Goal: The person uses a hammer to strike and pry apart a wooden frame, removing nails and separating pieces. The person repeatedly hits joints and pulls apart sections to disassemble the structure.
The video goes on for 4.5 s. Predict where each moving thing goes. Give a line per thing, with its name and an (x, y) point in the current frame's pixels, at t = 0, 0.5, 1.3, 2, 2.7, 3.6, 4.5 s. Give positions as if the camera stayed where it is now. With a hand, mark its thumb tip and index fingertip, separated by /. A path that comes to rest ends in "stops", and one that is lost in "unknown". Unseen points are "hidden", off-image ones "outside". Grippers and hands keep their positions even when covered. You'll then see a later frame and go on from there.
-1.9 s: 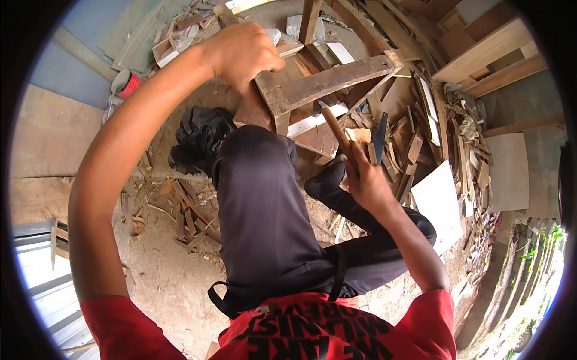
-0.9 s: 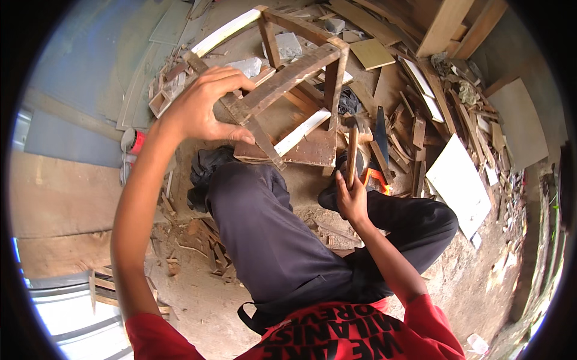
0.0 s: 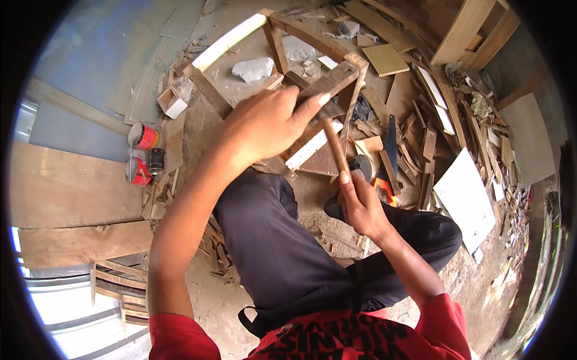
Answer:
claw hammer with wooden handle: (337, 153) (339, 208) (334, 210) (335, 198) (345, 169) (336, 191) (341, 143)
left hand: (322, 102)/(294, 106) (329, 84)/(292, 92) (327, 82)/(293, 91) (328, 72)/(293, 80) (331, 59)/(286, 68) (336, 59)/(291, 69) (336, 65)/(291, 77)
right hand: (344, 175)/(340, 192) (345, 206)/(339, 208) (341, 210)/(335, 213) (340, 216)/(326, 228) (363, 189)/(372, 176) (369, 195)/(369, 182) (359, 172)/(361, 179)

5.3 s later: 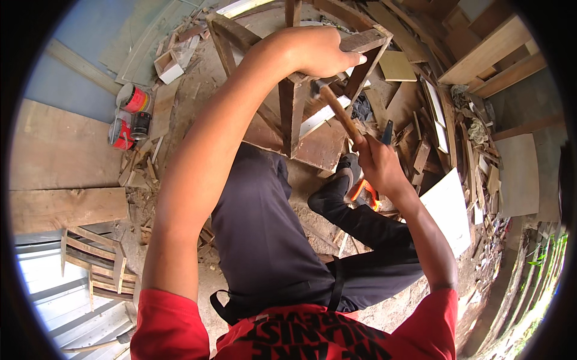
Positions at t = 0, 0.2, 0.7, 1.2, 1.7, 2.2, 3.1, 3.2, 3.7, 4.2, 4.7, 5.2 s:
claw hammer with wooden handle: (343, 117) (344, 121) (357, 108) (351, 119) (345, 126) (341, 120) (378, 157) (378, 177) (390, 172) (391, 170) (404, 182) (396, 183)
wooden stool frame: (298, 70) (300, 69) (300, 68) (299, 72) (303, 69) (302, 72) (308, 70) (308, 69) (353, 44) (308, 89) (308, 91) (313, 86)
left hand: (365, 64)/(319, 61) (367, 61)/(324, 56) (370, 62)/(321, 59) (371, 66)/(326, 62) (375, 64)/(326, 62) (374, 69)/(327, 66) (363, 81)/(331, 67) (358, 84)/(333, 74) outside/(269, 0) (240, 63)/(223, 76) (268, 56)/(243, 43) (359, 65)/(351, 68)
right hand: (360, 140)/(361, 150) (362, 142)/(363, 152) (365, 140)/(364, 151) (366, 141)/(367, 156) (363, 148)/(364, 159) (358, 145)/(361, 158) (365, 180)/(367, 190) (363, 195)/(363, 200) (373, 185)/(370, 193) (379, 179)/(372, 192) (395, 187)/(391, 195) (388, 189)/(385, 199)

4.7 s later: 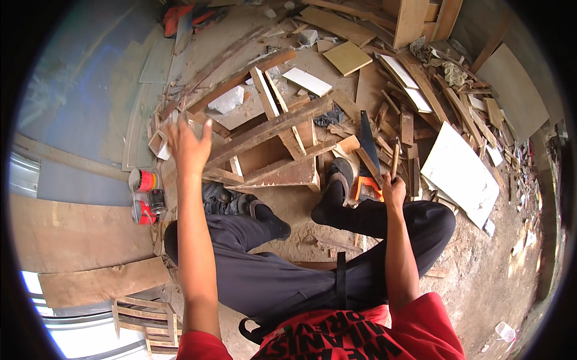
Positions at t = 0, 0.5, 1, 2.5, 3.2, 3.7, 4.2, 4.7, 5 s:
claw hammer with wooden handle: (395, 162) (389, 166) (380, 165) (377, 165) (383, 146) (388, 163) (395, 166) (393, 171) (393, 171)
short dark wooden block: hidden hidden hidden hidden hidden hidden (412, 176) (371, 155) (341, 171)
left hand: (210, 118)/(192, 115) (282, 86)/(281, 91) (277, 88)/(277, 96) (280, 93)/(278, 113) (279, 93)/(277, 109) (261, 71)/(268, 79) (254, 73)/(261, 85) (268, 69)/(270, 87) (231, 65)/(239, 81)
right hand: (387, 171)/(389, 180) (383, 176)/(387, 187) (375, 179)/(380, 183) (373, 178)/(377, 185) (371, 169)/(369, 173) (386, 179)/(388, 185) (388, 182)/(395, 176) (372, 174)/(376, 171) (341, 191)/(341, 178)

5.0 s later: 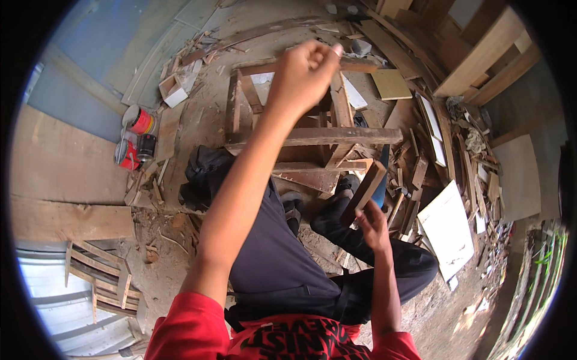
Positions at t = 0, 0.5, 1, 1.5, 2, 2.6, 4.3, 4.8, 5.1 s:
short dark wooden block: (363, 192) (324, 176) (319, 118) (332, 111) stops
left hand: (339, 49)/(331, 68) (328, 186)/(319, 173) (318, 131)/(309, 116) (333, 119)/(334, 100) (329, 120)/(331, 105) (331, 124)/(329, 105) (340, 119)/(336, 95) (339, 114)/(335, 92) (341, 114)/(337, 93)
right hand: (358, 211)/(359, 198) (330, 211)/(331, 192) (370, 209)/(374, 201) (366, 215)/(370, 208) (363, 214)/(367, 207) (366, 213)/(371, 205) (362, 217)/(366, 212) stops

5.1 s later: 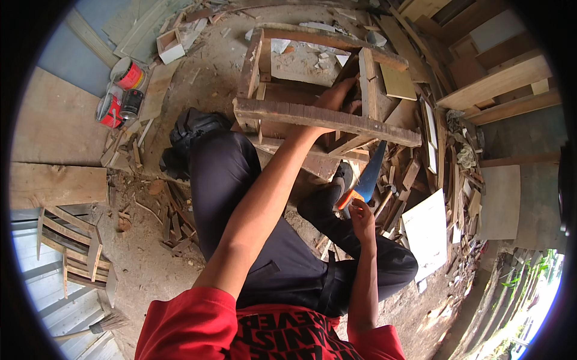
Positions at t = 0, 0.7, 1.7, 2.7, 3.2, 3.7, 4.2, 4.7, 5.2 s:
short dark wooden block: (352, 98) (347, 102) (347, 104) (336, 109) (333, 110) (336, 111) (335, 108) stops
left hand: (358, 102)/(358, 80) (360, 104)/(359, 80) (365, 106)/(360, 80) (338, 135)/(338, 124) (337, 139)/(339, 121) (336, 142)/(337, 120) (336, 136)/(336, 115) (340, 130)/(340, 123) (329, 135)/(331, 116)
right hand: (351, 207)/(355, 201) (348, 207)/(352, 201) (344, 207)/(349, 200) (338, 144)/(357, 128) (335, 144)/(340, 141) (335, 143)/(340, 140) (335, 140)/(340, 137) (334, 146)/(342, 140) (377, 77)/(394, 67)

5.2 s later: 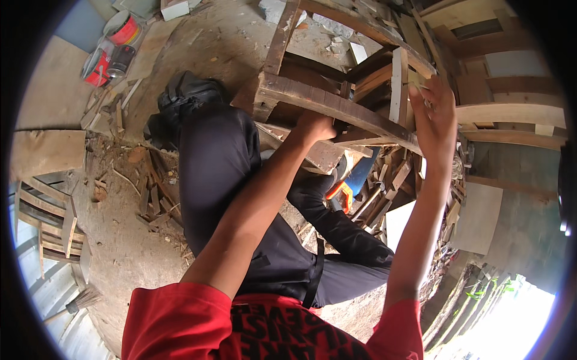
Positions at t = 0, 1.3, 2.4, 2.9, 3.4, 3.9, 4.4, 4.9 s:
claw hammer with wooden handle: (367, 204) (371, 197) (485, 129) (444, 74) (468, 78) (482, 89) (510, 101) (494, 114)
wooden stool frame: (341, 79) (341, 79) (330, 79) (326, 81) (327, 79) (323, 82) (329, 82) (338, 83)
left hand: (332, 124)/(338, 104) (395, 200)/(396, 169) (399, 50)/(366, 34) (400, 53)/(367, 38) (406, 60)/(369, 40) (410, 61)/(377, 45) (410, 62)/(379, 47) (372, 67)/(363, 64)
right hand: (414, 88)/(428, 81) (344, 199)/(348, 195) (506, 53)/(498, 52) (461, 9)/(459, 17) (486, 23)/(477, 32) (500, 41)/(490, 55) (521, 73)/(509, 82) (515, 73)/(502, 81)

